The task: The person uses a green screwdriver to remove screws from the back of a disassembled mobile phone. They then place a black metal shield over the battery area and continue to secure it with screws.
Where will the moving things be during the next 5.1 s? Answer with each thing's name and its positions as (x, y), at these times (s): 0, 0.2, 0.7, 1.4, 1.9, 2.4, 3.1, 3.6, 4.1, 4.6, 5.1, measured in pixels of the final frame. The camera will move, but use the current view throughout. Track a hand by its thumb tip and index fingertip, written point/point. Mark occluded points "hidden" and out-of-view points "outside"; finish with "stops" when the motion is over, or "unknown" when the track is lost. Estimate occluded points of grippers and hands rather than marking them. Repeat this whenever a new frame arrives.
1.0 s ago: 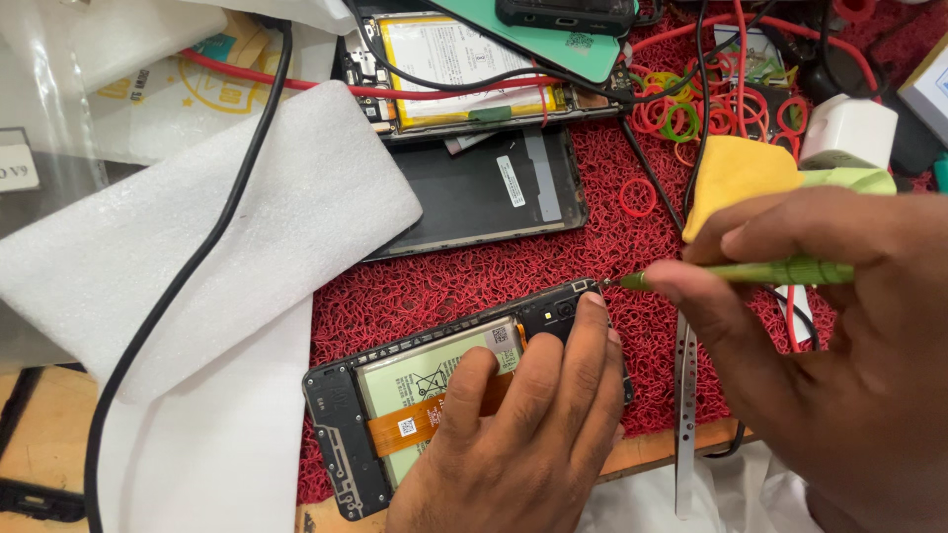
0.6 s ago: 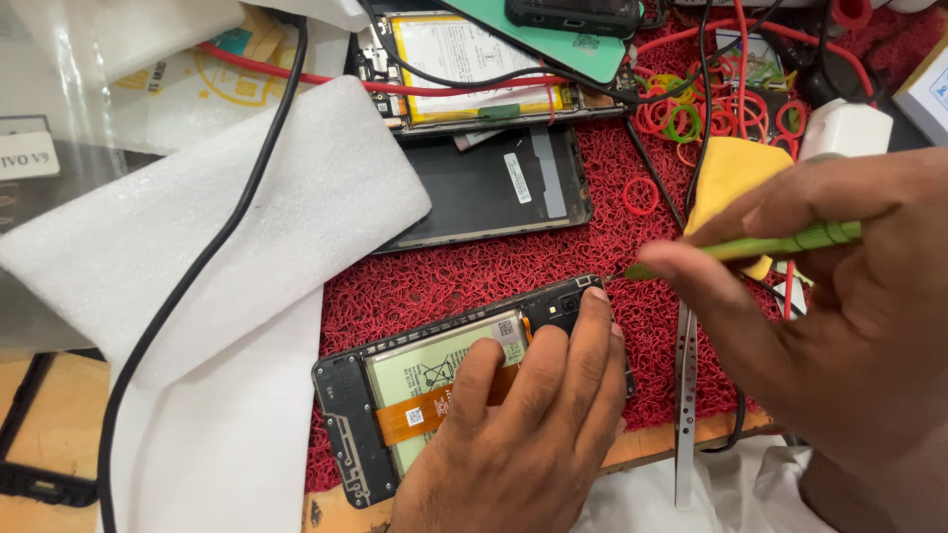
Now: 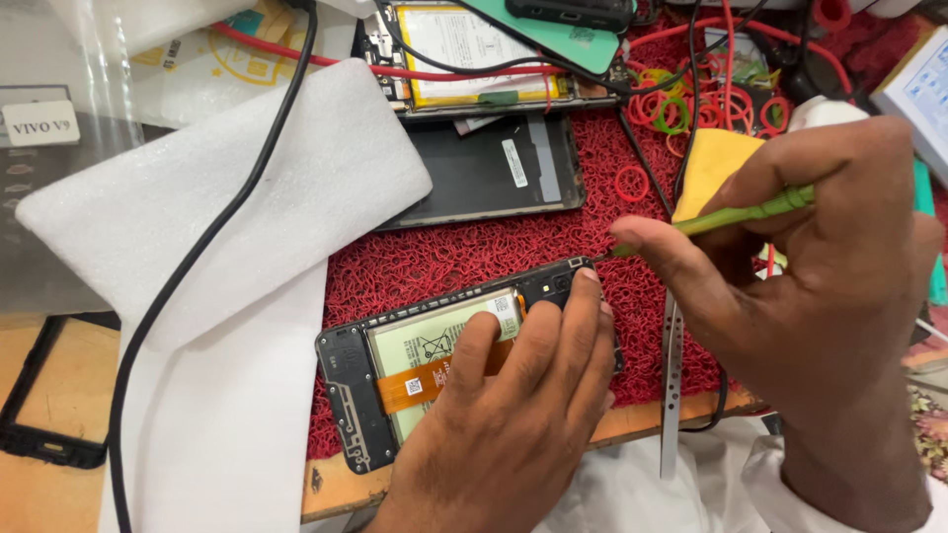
green screwdriver: (711, 221) (705, 224) (710, 215) (693, 210) (703, 239) (688, 128) (533, 136) (522, 116) (636, 340) (581, 337) (598, 354)
left hand: (591, 392)/(588, 315) (584, 393)/(588, 315) (593, 394)/(585, 308) (581, 389)/(580, 321) (575, 392)/(579, 320) (574, 391)/(580, 323) (573, 403)/(569, 354) (591, 400)/(582, 363) (610, 425)/(598, 411) (490, 397)/(485, 356) (489, 406)/(489, 363)
right hand: (638, 229)/(727, 161) (650, 248)/(729, 177) (638, 226)/(744, 150) (654, 225)/(721, 164) (657, 237)/(752, 195) (667, 153)/(626, 156) (523, 156)/(535, 139) (515, 148)/(540, 131) (615, 373)/(605, 372) (577, 361)/(579, 324) (587, 371)/(582, 346)

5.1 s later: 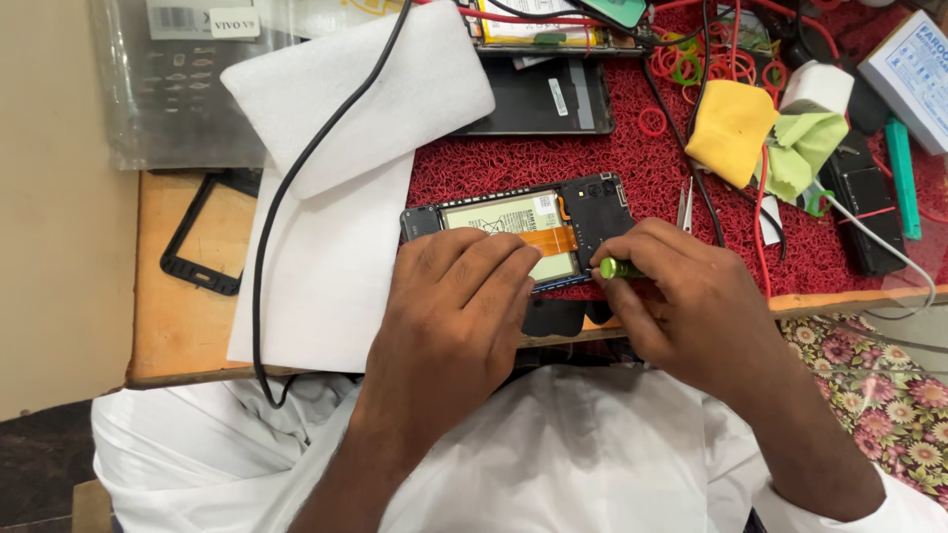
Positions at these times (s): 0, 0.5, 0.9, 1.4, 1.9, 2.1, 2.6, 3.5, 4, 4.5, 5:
green screwdriver: (616, 268) (618, 262) (628, 267) (620, 278) (619, 277) (618, 279) (611, 284) (790, 222) (687, 204) (687, 207) (687, 244)
left hand: (528, 292)/(531, 252) (532, 287)/(530, 257) (575, 307)/(567, 270) (572, 306)/(565, 268) (571, 309)/(568, 271) (572, 307)/(569, 270) (570, 309)/(567, 272) (551, 311)/(572, 276) (544, 314)/(567, 283) (551, 312)/(568, 283) (557, 310)/(571, 277)
right hand: (607, 284)/(603, 261) (610, 274)/(601, 256) (626, 279)/(608, 256) (623, 297)/(602, 266) (624, 294)/(603, 266) (621, 297)/(602, 265) (615, 298)/(601, 269) (842, 162)/(814, 165) (644, 241)/(734, 132) (641, 245)/(732, 135) (627, 276)/(728, 174)

